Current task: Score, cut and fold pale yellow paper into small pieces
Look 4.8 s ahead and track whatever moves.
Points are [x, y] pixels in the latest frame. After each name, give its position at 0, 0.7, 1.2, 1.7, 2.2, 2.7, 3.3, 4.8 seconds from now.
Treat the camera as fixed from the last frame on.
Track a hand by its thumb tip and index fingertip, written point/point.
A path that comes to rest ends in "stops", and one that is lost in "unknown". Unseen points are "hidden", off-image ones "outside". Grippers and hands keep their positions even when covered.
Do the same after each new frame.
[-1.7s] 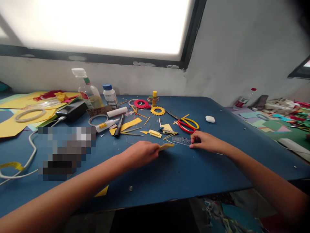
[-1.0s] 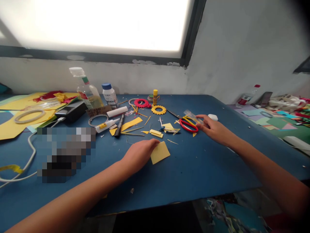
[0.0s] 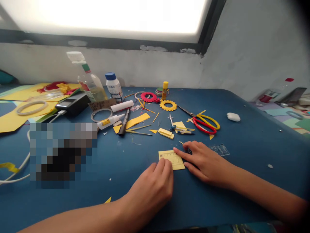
clear plastic stencil ruler: [195, 155] [192, 156] [191, 156] [191, 156] [189, 155] [190, 155] [188, 155] [187, 155]
blue and silver drawing compass: [175, 127] [175, 127] [175, 127] [175, 127] [175, 127] [175, 127] [176, 107] [175, 127]
left hand: [166, 177]/[171, 167] [166, 177]/[174, 166] [166, 175]/[173, 165] [166, 174]/[172, 164] [170, 175]/[178, 160] [177, 181]/[180, 161] stops
right hand: [185, 163]/[173, 149] [194, 161]/[181, 157] [194, 161]/[181, 157] [194, 160]/[181, 156] [193, 160]/[182, 156] [189, 133]/[189, 134] [170, 123]/[173, 123] [169, 148]/[172, 151]

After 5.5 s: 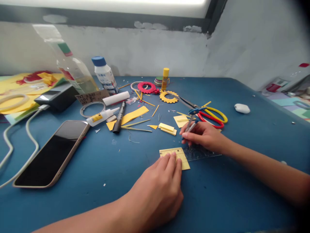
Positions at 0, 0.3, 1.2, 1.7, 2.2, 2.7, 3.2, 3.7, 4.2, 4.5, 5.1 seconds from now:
pale yellow paper rectangle: [176, 159] [178, 159] [181, 163] [182, 161] [182, 161] [182, 161] [182, 161] [182, 161] [186, 166] [186, 166] [182, 161]
clear plastic stencil ruler: [193, 154] [196, 154] [206, 160] [202, 154] [197, 152] [196, 151] [197, 152] [198, 151] [213, 143] [213, 143] [197, 154]
blue and silver drawing compass: [193, 113] [235, 134] [242, 184] [237, 176] [234, 171] [232, 170] [234, 169] [216, 116] [186, 131] [185, 131] [198, 125]
left hand: [181, 182]/[184, 160] [175, 170]/[181, 161] [178, 194]/[179, 178] [190, 193]/[190, 170] [188, 189]/[188, 171] [187, 186]/[187, 166] [189, 190]/[188, 165] [190, 196]/[188, 165] [191, 194]/[188, 165] [190, 194]/[188, 166] [190, 196]/[188, 165]
right hand: [181, 136]/[181, 136] [203, 131]/[203, 135] [215, 165]/[224, 158] [211, 160]/[219, 153] [211, 158]/[220, 152] [210, 158]/[219, 152] [212, 157]/[220, 151] [192, 128]/[194, 142] [165, 150]/[176, 152] [165, 150]/[175, 154] [180, 143]/[194, 147]

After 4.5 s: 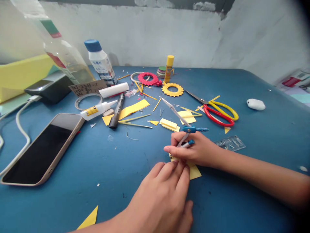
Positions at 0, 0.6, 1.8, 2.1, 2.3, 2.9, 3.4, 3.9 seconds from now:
pale yellow paper rectangle: [189, 168] [185, 162] [185, 160] [194, 164] [192, 163] [197, 163] [184, 173] [185, 171]
clear plastic stencil ruler: [225, 146] [203, 156] [212, 157] [217, 169] [220, 180] [239, 181] [231, 185] [239, 177]
blue and silver drawing compass: [190, 129] [206, 122] [227, 151] [222, 159] [228, 165] outside [265, 212] [269, 197]
left hand: [193, 199]/[191, 167] [192, 202]/[191, 167] [183, 179]/[181, 148] [189, 191]/[193, 165] [178, 164]/[189, 155] [191, 180]/[189, 167] [184, 193]/[184, 171] [181, 189]/[184, 173]
right hand: [165, 150]/[177, 154] [183, 142]/[199, 147] [213, 162]/[204, 145] [218, 170]/[206, 151] [228, 182]/[220, 163] outside/[288, 165] [240, 213]/[249, 200] [237, 188]/[257, 184]

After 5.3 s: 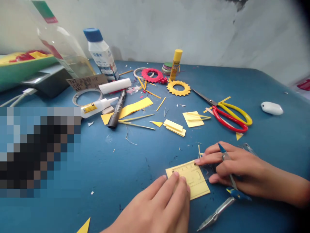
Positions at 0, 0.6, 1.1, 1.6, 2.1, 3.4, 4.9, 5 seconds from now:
clear plastic stencil ruler: [211, 168] [212, 168] [211, 168] [212, 167] [211, 168] [212, 167] [218, 167] [221, 173]
blue and silver drawing compass: [235, 193] [235, 194] [235, 194] [235, 196] [246, 131] [215, 131] [278, 178] [279, 195]
left hand: [182, 209]/[190, 194] [181, 207]/[189, 192] [182, 207]/[190, 192] [182, 206]/[191, 192] [185, 211]/[192, 189] [185, 206]/[192, 187] [180, 195]/[188, 170] [182, 193]/[185, 167]
right hand: [213, 179]/[220, 182] [212, 179]/[214, 182] [212, 178]/[216, 182] [212, 179]/[222, 184] [213, 135]/[202, 156] [194, 137]/[199, 155] [225, 174]/[226, 163] [230, 188]/[238, 175]

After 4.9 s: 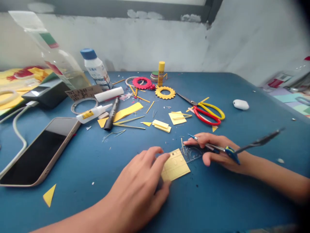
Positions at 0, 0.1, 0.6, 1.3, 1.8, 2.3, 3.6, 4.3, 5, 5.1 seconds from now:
pale yellow paper rectangle: [174, 166] [176, 165] [182, 173] [192, 177] stops
clear plastic stencil ruler: [194, 153] [197, 158] [211, 163] [210, 165] [207, 164] stops
blue and silver drawing compass: [232, 154] [237, 169] [272, 183] [262, 181] [259, 181] stops
left hand: [165, 177]/[171, 158] [166, 176]/[169, 155] [193, 197]/[174, 161] [195, 201]/[197, 179] [190, 197]/[194, 176] stops
right hand: [199, 157]/[201, 150] [204, 169]/[210, 158] [225, 169]/[239, 161] [218, 169]/[231, 164] [216, 167]/[231, 166] stops

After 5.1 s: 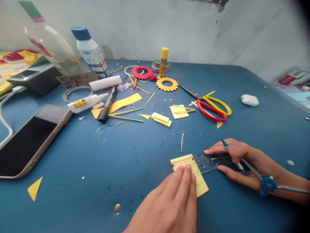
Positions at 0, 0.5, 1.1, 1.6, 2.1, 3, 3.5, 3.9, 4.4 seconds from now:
pale yellow paper rectangle: [190, 177] [191, 177] [191, 177] [192, 178] [192, 179] [194, 184] [191, 184] [192, 183] [194, 121]
clear plastic stencil ruler: [208, 162] [209, 162] [218, 168] [237, 158] [246, 158] [238, 183] hidden hidden hidden
blue and silver drawing compass: [268, 185] [269, 185] [222, 123] [194, 135] [199, 134] [220, 118] [244, 133] [280, 131] [280, 131]
left hand: [188, 196]/[196, 176] [189, 198]/[196, 177] [196, 204]/[196, 176] [195, 202]/[196, 173] [196, 203]/[197, 174] [184, 176]/[190, 167] [159, 168]/[152, 151] [191, 182]/[179, 160] [180, 121]/[173, 120]
right hand: [219, 164]/[235, 166] [219, 164]/[236, 166] [189, 142]/[185, 152] [176, 155]/[181, 160] [181, 154]/[188, 161] [210, 129]/[220, 135] [234, 139]/[249, 146] [212, 151]/[213, 148] [201, 133]/[184, 129]

